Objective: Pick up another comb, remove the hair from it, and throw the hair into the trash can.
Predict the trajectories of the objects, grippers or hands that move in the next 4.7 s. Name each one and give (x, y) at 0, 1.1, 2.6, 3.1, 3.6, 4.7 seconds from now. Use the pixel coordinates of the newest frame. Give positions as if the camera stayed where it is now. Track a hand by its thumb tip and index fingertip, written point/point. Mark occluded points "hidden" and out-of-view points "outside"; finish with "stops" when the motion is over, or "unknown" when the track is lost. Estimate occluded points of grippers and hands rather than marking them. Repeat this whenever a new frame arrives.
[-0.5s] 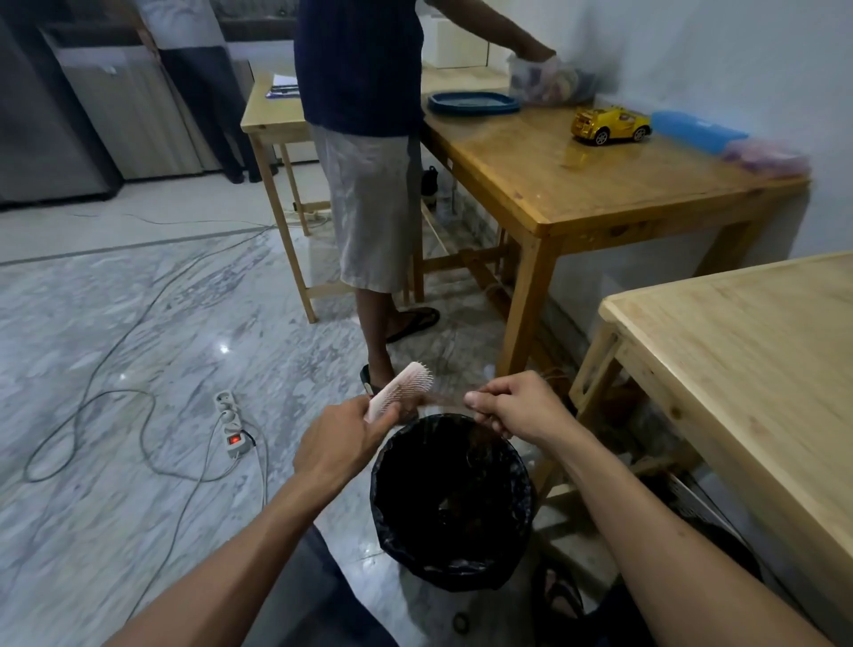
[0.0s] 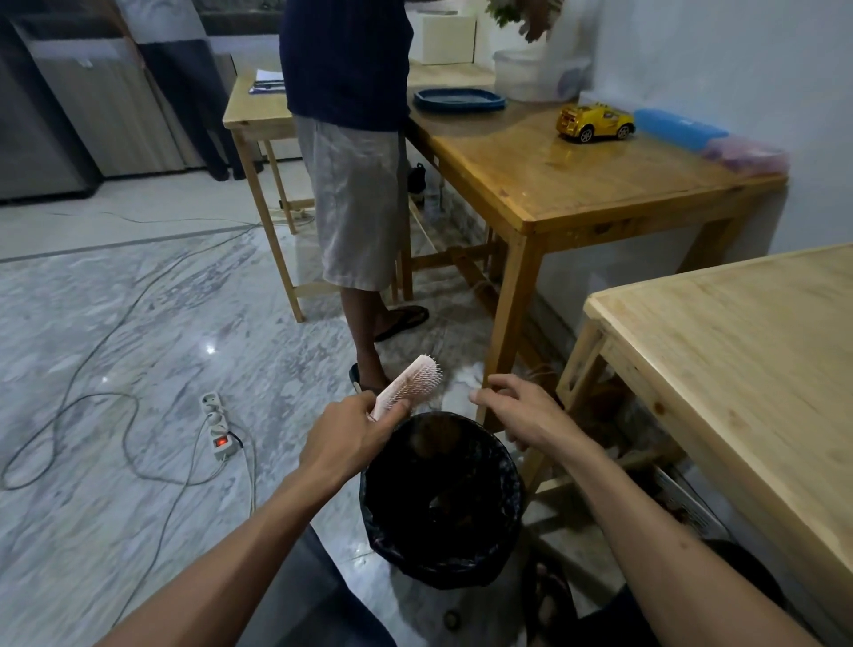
pale pink hairbrush: (404, 388) (427, 368) (424, 361) (434, 373) (404, 360) (371, 365)
tuft of brown hair: (435, 435) hidden (456, 488) (456, 488) (456, 488) hidden
left hand: (405, 396)/(378, 425) (411, 375)/(403, 405) (391, 397)/(405, 366) (392, 395)/(398, 381) (371, 384)/(374, 380) (341, 394)/(344, 386)
right hand: (469, 386)/(488, 373) (436, 382)/(439, 379) (467, 422)/(470, 367) (460, 394)/(452, 399) (459, 438)/(448, 401) (467, 406)/(459, 386)

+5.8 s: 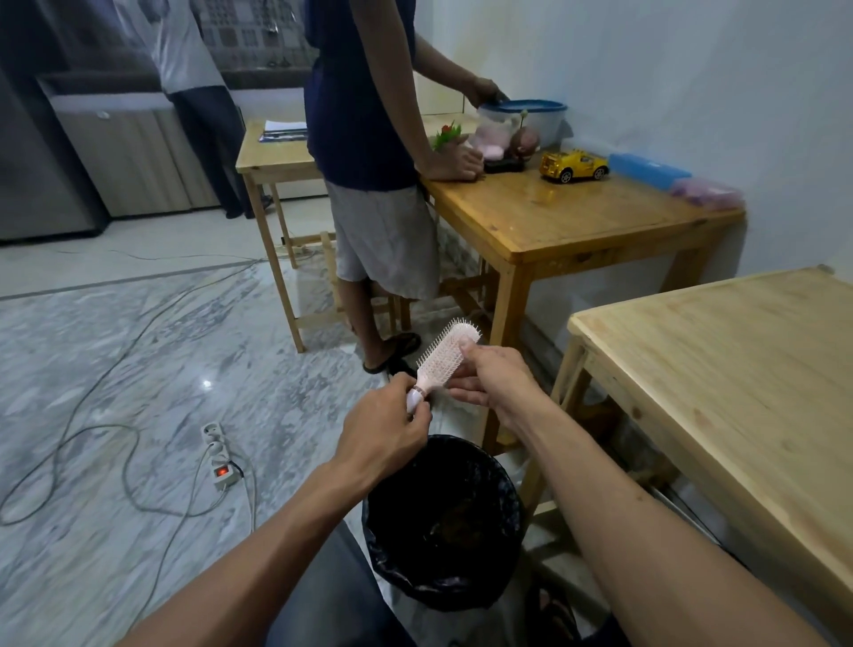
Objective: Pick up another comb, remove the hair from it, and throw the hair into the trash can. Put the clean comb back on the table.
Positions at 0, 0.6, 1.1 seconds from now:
pale pink hairbrush: (439, 363) (630, 274) outside
left hand: (423, 392)/(417, 384) (605, 340)/(590, 320) outside
right hand: (462, 342)/(449, 357) (671, 236)/(653, 250) outside

